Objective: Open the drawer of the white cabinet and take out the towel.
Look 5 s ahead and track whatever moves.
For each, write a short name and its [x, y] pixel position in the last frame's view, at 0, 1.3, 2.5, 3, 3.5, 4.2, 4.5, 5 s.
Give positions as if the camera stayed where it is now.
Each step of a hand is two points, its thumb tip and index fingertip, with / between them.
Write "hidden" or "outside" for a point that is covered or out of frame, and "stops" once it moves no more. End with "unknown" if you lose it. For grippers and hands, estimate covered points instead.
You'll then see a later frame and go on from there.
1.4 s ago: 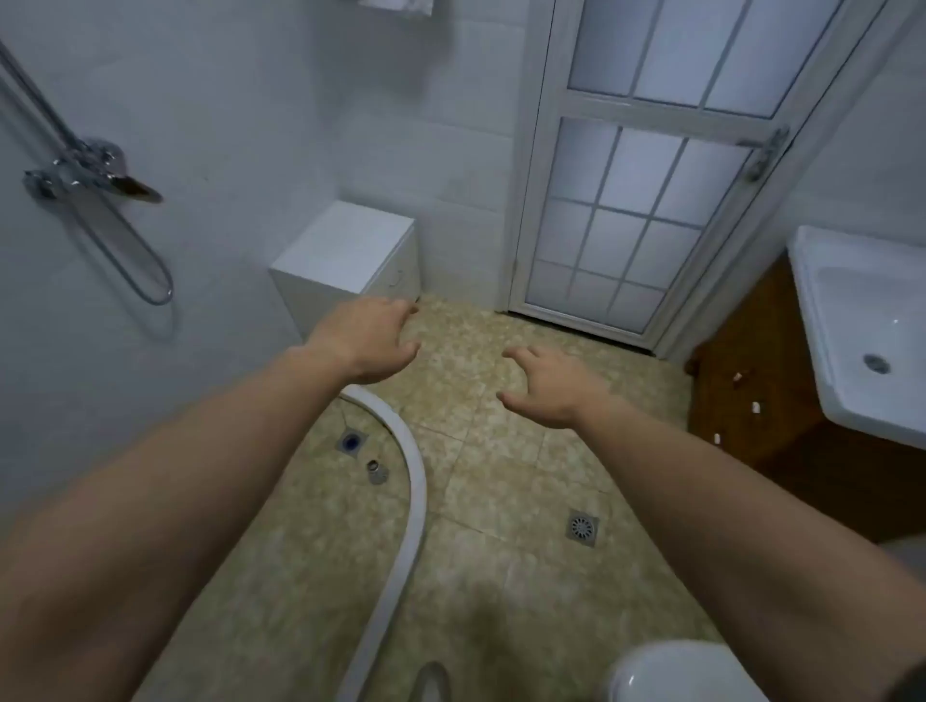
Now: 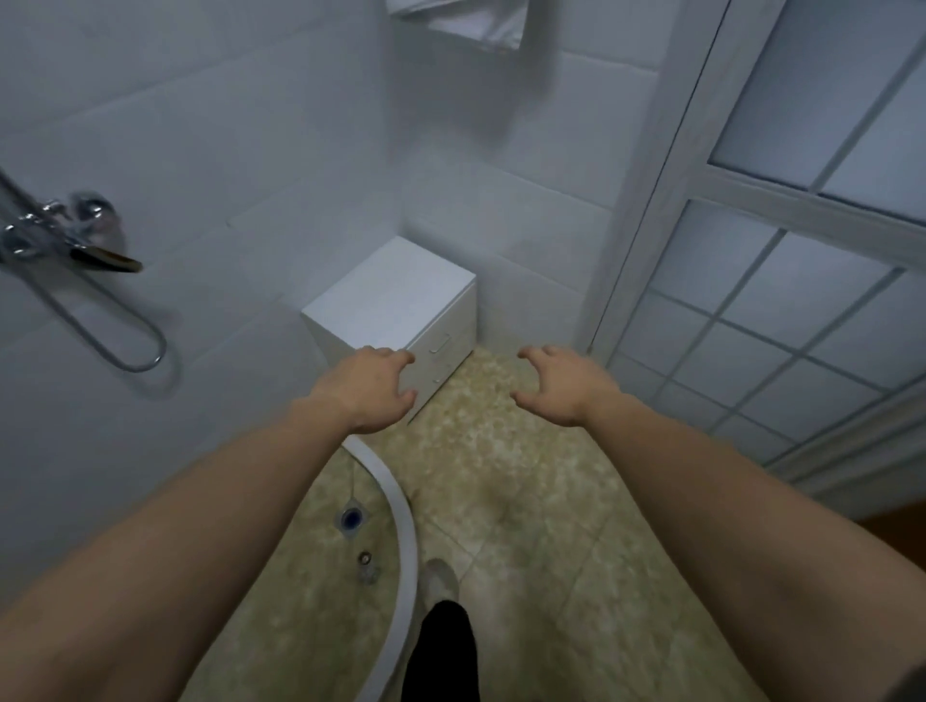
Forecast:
white cabinet drawer: [441, 333] [441, 333] [441, 333] [442, 331] [441, 332] [452, 344] [457, 347] [460, 342]
left hand: [415, 388]/[408, 354] [400, 220]/[384, 213] [409, 320]/[393, 316] [404, 319]/[389, 309] [404, 320]/[389, 309] [405, 320]/[390, 309] [405, 321]/[389, 311] [430, 346]/[420, 340]
right hand: [511, 391]/[522, 352] [440, 226]/[428, 213] [434, 340]/[428, 330] [430, 356]/[429, 349] [431, 352]/[439, 349] [460, 359]/[459, 364] [469, 370]/[467, 368] [447, 345]/[438, 329]

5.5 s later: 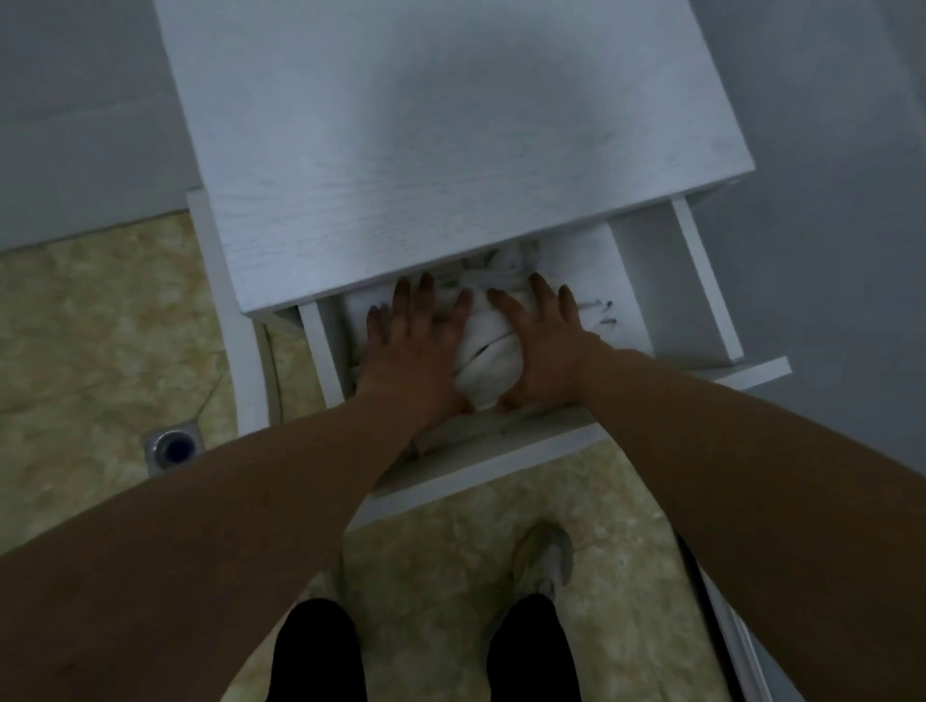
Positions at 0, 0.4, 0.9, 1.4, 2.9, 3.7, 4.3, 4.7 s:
white cabinet drawer: [535, 423] [535, 423] [535, 423] [535, 423] [535, 423] [527, 365] [514, 343] [500, 306]
white towel: [488, 352] [484, 344] [539, 289] [497, 119] [502, 70] stops
left hand: [486, 398]/[460, 283] [469, 358]/[463, 296] [536, 295]/[514, 219] [476, 75]/outside [474, 228]/[435, 113] [441, 222]/[432, 134] [437, 223]/[431, 137] [435, 227]/[431, 136]
right hand: [495, 407]/[494, 285] [491, 357]/[487, 297] [547, 305]/[548, 229] [530, 90]/outside [482, 328]/[501, 174] [483, 478]/[482, 378] [465, 420]/[488, 292] [462, 363]/[487, 224]

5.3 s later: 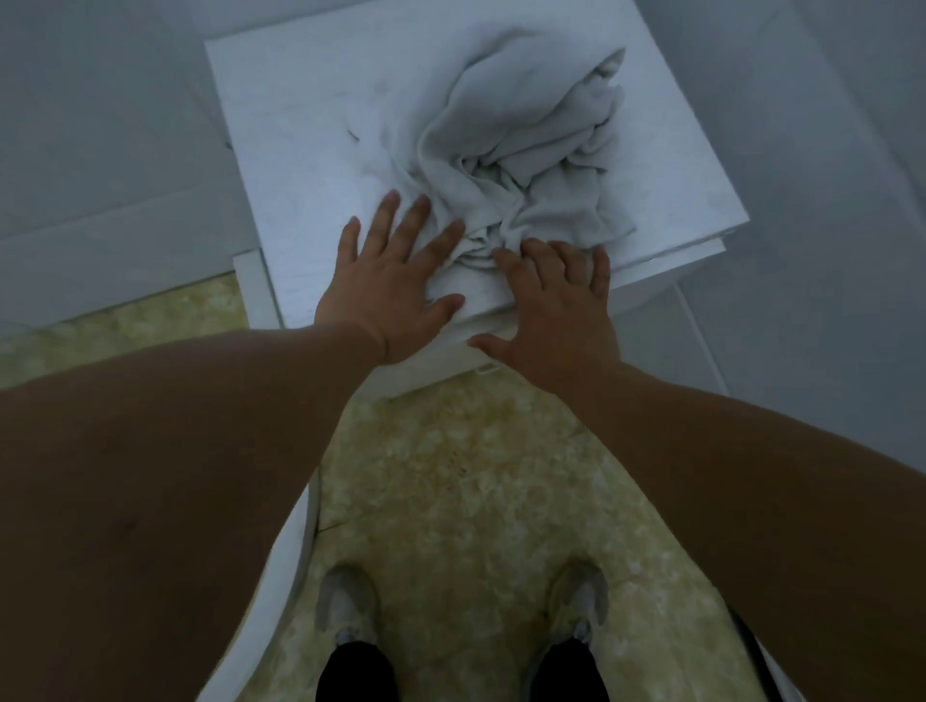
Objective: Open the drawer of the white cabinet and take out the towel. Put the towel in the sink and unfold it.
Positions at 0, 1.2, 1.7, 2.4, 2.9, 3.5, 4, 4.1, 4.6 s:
white cabinet drawer: [499, 326] [488, 352] [488, 352] [488, 352] [488, 352] hidden hidden hidden hidden
white towel: [514, 145] [491, 167] [500, 109] hidden hidden hidden hidden hidden hidden
left hand: [460, 293]/[456, 215] [491, 144]/[461, 87] [526, 55]/outside unknown
right hand: [473, 342]/[507, 251] [492, 124]/[524, 49] [531, 45]/outside unknown

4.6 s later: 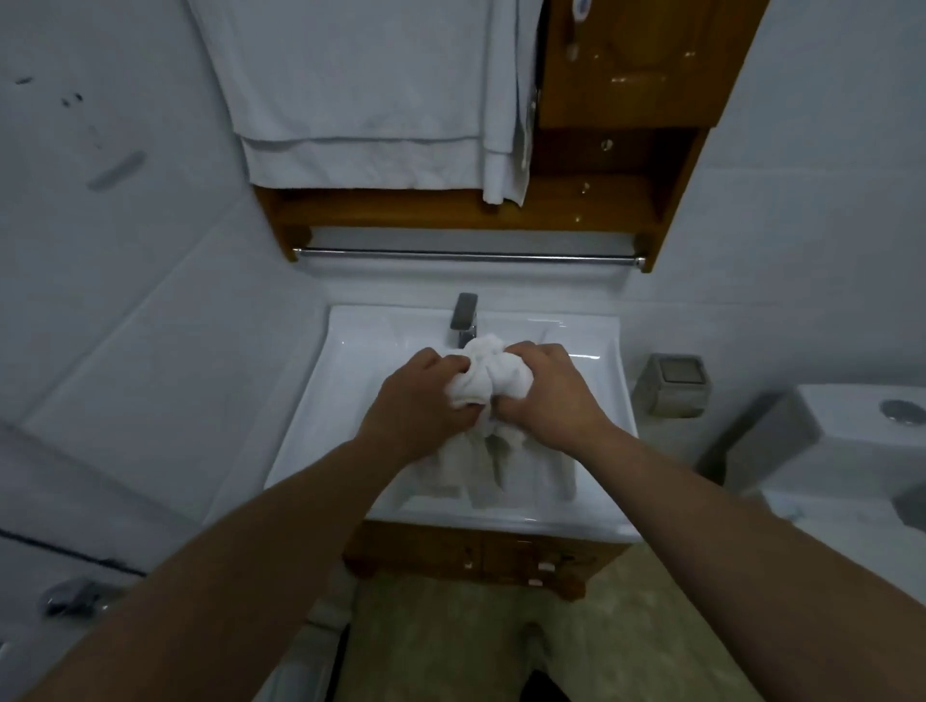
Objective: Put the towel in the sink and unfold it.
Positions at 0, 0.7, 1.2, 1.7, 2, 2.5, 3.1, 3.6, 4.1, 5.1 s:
white towel: [488, 405] [458, 412] [439, 429] [439, 429] [439, 429] [434, 432] [404, 317] [390, 239] [425, 212] [461, 237]
white towel: [485, 349] [469, 372] [472, 436] stops
left hand: [478, 408]/[460, 370] [424, 377]/[425, 352] [387, 376]/[381, 351] [420, 433]/[411, 408] [427, 451]/[416, 425] [403, 437]/[407, 423] [360, 253]/[366, 247] [422, 119]/[439, 99] [420, 90]/[417, 30] [476, 115]/[471, 111]
right hand: [493, 405]/[500, 357] [478, 379]/[492, 339] [452, 399]/[466, 355] [457, 436]/[466, 408] [460, 449]/[464, 424] [465, 438]/[463, 434] [444, 306]/[440, 301] [439, 128]/[412, 97] [422, 49]/[432, 74] [419, 14]/[445, 68]

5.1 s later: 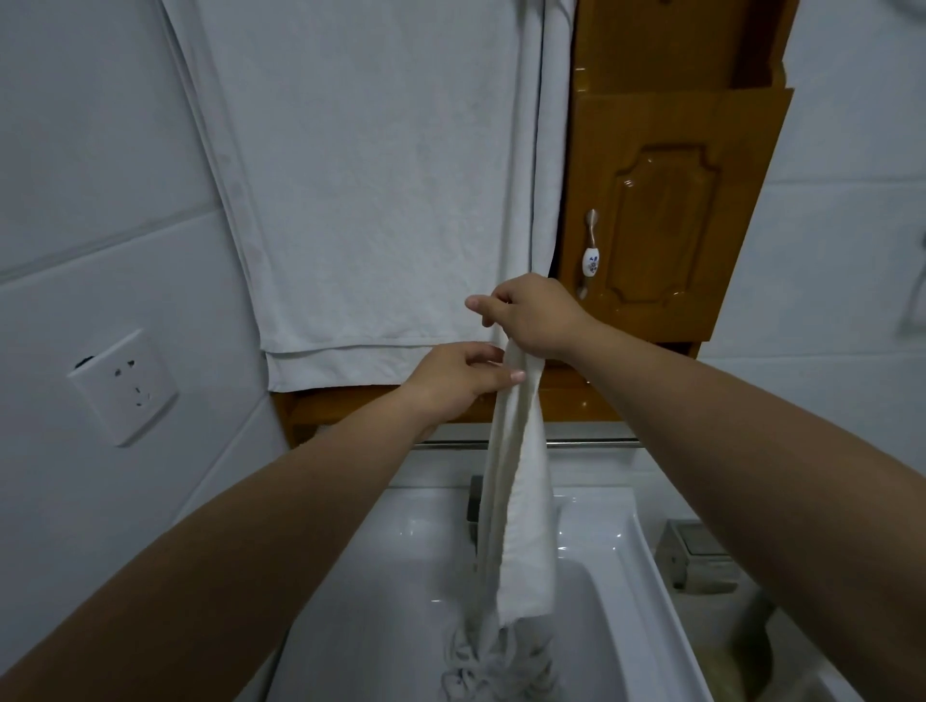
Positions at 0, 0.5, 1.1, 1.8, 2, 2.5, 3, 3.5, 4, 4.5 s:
white towel: [517, 485] [499, 467] [474, 442] [502, 440] [496, 449] [488, 415] [500, 409] [517, 445] [517, 433] [510, 422]
left hand: [523, 372]/[510, 358] [507, 352]/[498, 367] [471, 319]/[468, 332] [470, 346]/[455, 331] [462, 332]/[452, 323] [453, 358]/[459, 362] [453, 353]/[443, 348] [485, 347]/[464, 340] [498, 345]/[488, 348] [450, 378]/[457, 383]
right hand: [468, 293]/[486, 325] [454, 308]/[473, 323] [505, 318]/[501, 321] [492, 277]/[488, 289] [486, 275]/[483, 289] [500, 265]/[494, 274] [515, 255]/[509, 262] [482, 304]/[484, 315] [488, 283]/[491, 296] [507, 252]/[506, 263]

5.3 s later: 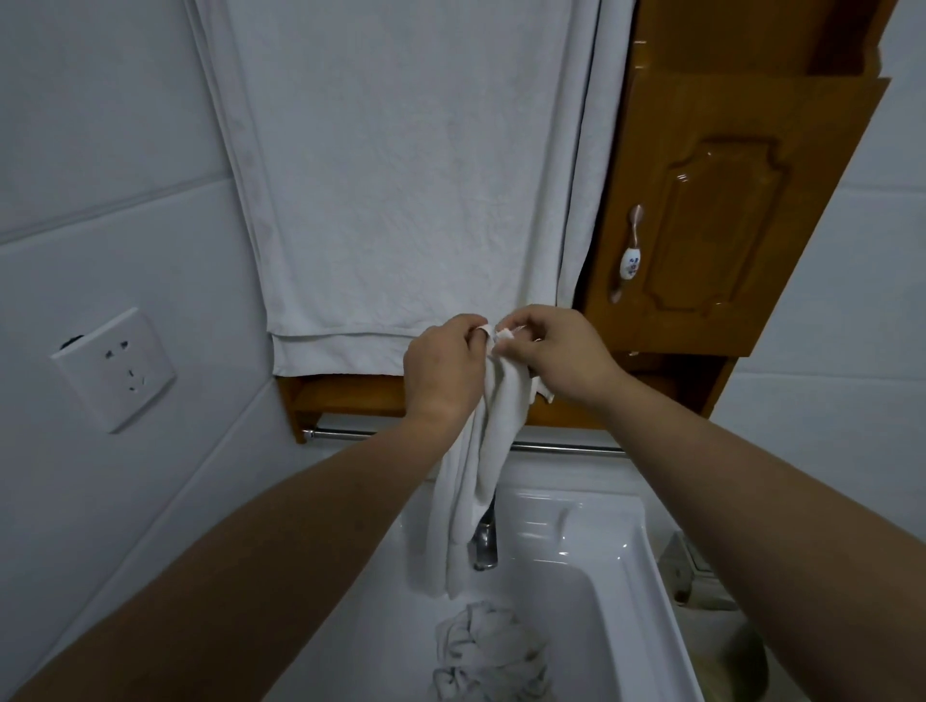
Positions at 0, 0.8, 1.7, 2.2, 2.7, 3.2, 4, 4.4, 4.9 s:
white towel: [477, 441] [497, 433] [484, 427] [470, 479] [480, 491] [481, 468] [461, 492] [472, 518] [471, 512]
left hand: [472, 321]/[477, 313] [445, 366]/[449, 369] [369, 387]/[369, 388] [446, 369]/[447, 365] [468, 373]/[464, 372] [436, 385]/[434, 390] [470, 389]/[469, 403] [475, 387]/[478, 400] [463, 403]/[470, 400]
right hand: [496, 339]/[498, 331] [542, 304]/[537, 297] [577, 322]/[573, 318] [482, 380]/[481, 363] [478, 383]/[476, 381] [518, 360]/[511, 362] [488, 394]/[489, 373] [475, 399]/[482, 395] [472, 408]/[467, 402]

